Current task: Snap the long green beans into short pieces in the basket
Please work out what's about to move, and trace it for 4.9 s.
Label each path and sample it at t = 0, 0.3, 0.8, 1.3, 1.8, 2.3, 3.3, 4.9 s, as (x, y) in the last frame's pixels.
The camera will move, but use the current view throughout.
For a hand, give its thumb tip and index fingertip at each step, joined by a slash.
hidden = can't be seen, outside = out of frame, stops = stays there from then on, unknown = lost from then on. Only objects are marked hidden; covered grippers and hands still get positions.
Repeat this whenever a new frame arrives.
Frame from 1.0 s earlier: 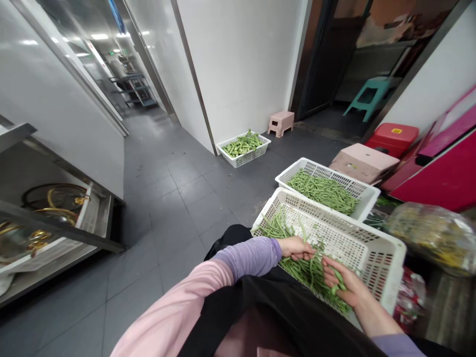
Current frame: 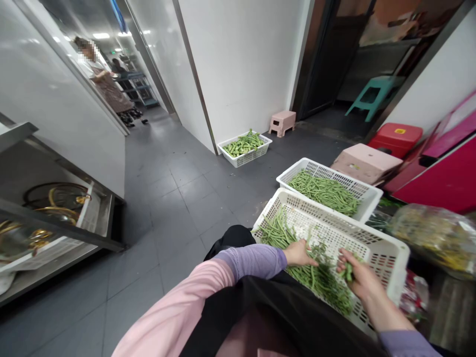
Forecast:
handful of green beans: (348, 271) (325, 274) (356, 264) (337, 269) (339, 265) (337, 269) (335, 292) hidden
left hand: (317, 268)/(311, 258) (318, 281)/(316, 277) (322, 259)/(314, 266) (336, 294)/(332, 296) (322, 230)/(325, 234) (319, 216)/(313, 220) (320, 249)/(318, 255) (304, 282)/(305, 284)
right hand: (335, 247)/(342, 254) (312, 256)/(323, 267) (345, 248)/(356, 258) (325, 246)/(329, 253) (323, 244)/(322, 252) (324, 251)/(325, 261) (319, 272)/(325, 281) (393, 196)/(374, 210)

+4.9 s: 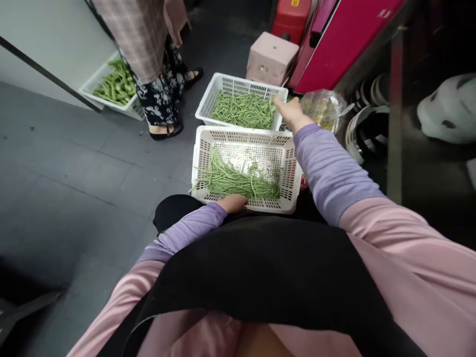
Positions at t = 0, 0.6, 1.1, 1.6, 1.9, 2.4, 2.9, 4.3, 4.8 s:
long green bean: hidden (245, 175) (246, 162) (247, 189) (260, 191) (250, 189) (247, 197) (257, 205) hidden
left hand: (245, 209)/(247, 208) (242, 181)/(243, 187) (233, 164)/(235, 168) (236, 184)/(232, 188) (241, 182)/(240, 180) (247, 182)/(245, 188) (251, 181)/(246, 189) (252, 207)/(253, 206) (233, 182)/(230, 178)
right hand: (286, 99)/(277, 120) (246, 176)/(248, 181) (246, 182)/(249, 187) (247, 205)/(254, 207) (253, 200)/(261, 204) (250, 193)/(256, 196) (242, 207)/(248, 209) (245, 200)/(252, 204) (263, 179)/(263, 180)

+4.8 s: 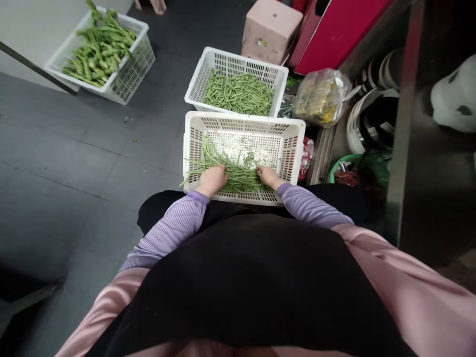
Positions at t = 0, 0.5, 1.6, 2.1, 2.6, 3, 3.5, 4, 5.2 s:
handful of green beans: (249, 173) (245, 171) (262, 160) (259, 179) (258, 167) (250, 168) (249, 170) (280, 150) (263, 179)
left hand: (226, 175)/(223, 171) (238, 183)/(234, 187) (246, 172)/(242, 179) (237, 150)/(240, 161) (249, 171)/(240, 174) (242, 172)/(240, 174) (249, 181)/(248, 176) (249, 173)/(247, 179) (253, 168)/(241, 172)
right hand: (258, 171)/(258, 172) (249, 171)/(252, 173) (269, 140)/(268, 152) (245, 164)/(258, 179) (273, 150)/(276, 161) (240, 164)/(245, 172) (240, 159)/(251, 161) (283, 129)/(285, 143) (259, 158)/(259, 168)

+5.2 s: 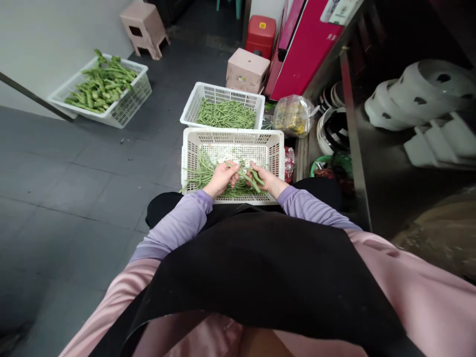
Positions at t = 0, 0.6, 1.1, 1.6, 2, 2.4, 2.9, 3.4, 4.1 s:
cream plastic basket: (234, 165) (234, 165) (234, 165) (234, 165) (233, 161) (233, 160) (236, 164) (240, 146) (238, 167)
handful of green beans: (254, 178) (251, 183) (254, 195) (261, 134) hidden hidden hidden hidden hidden
pile of long green beans: (225, 182) (225, 182) (225, 182) (225, 182) (212, 178) (219, 179) (234, 171) (241, 166) (241, 166)
left hand: (245, 166)/(236, 171) (240, 169)/(237, 172) (248, 186)/(244, 191) (237, 196)/(240, 197) (242, 197)/(243, 200) (239, 199)/(240, 202) (223, 201)/(225, 202) (228, 169)/(227, 170) unknown
right hand: (250, 163)/(250, 170) (243, 167)/(246, 173) (242, 186)/(246, 191) (257, 121)/(256, 130) (203, 168)/(208, 162) (224, 176)/(225, 171) (252, 161)/(251, 146) (262, 165)/(261, 165) (267, 202)/(264, 204)

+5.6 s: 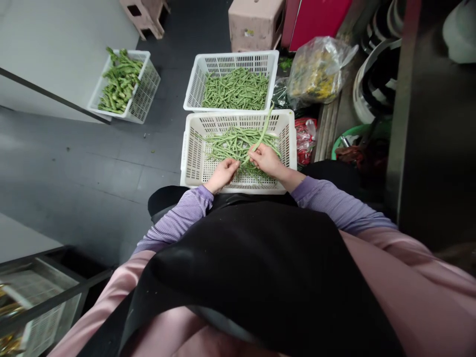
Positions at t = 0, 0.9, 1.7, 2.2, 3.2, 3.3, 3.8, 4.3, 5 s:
handful of green beans: (257, 146) (236, 158) (248, 174) (252, 165) (251, 166) (252, 165) (265, 163) (262, 165) (258, 168)
left hand: (243, 161)/(239, 169) (226, 138)/(223, 145) (240, 175)/(241, 175) (241, 161)/(242, 162) (226, 132)/(226, 143) (224, 132)/(226, 143) (252, 169)/(246, 178) (232, 174)/(232, 175) (237, 163)/(235, 168)
right hand: (245, 152)/(249, 151) (239, 163)/(243, 171) (243, 172)/(252, 175) (249, 162)/(251, 161) (239, 161)/(243, 168) (239, 159)/(245, 167) (258, 142)/(263, 149) unknown

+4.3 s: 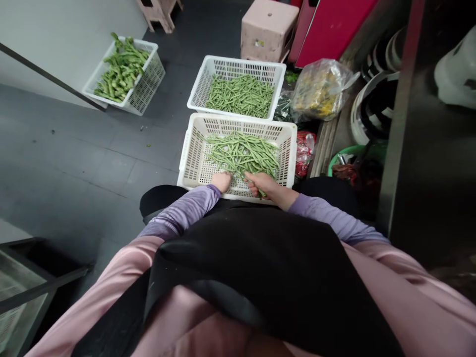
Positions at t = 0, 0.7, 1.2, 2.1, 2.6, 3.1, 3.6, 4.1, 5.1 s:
handful of green beans: (263, 173) (259, 175) (259, 173) (262, 188) (255, 180) (259, 178) (255, 173) (264, 176) (268, 168)
left hand: (232, 178)/(231, 179) (237, 167)/(235, 172) (247, 182)/(249, 183) (253, 184)/(249, 189) (239, 177)/(239, 181) (238, 170)/(234, 172) (252, 181)/(246, 189) (234, 157)/(232, 169) (232, 162)/(218, 169)

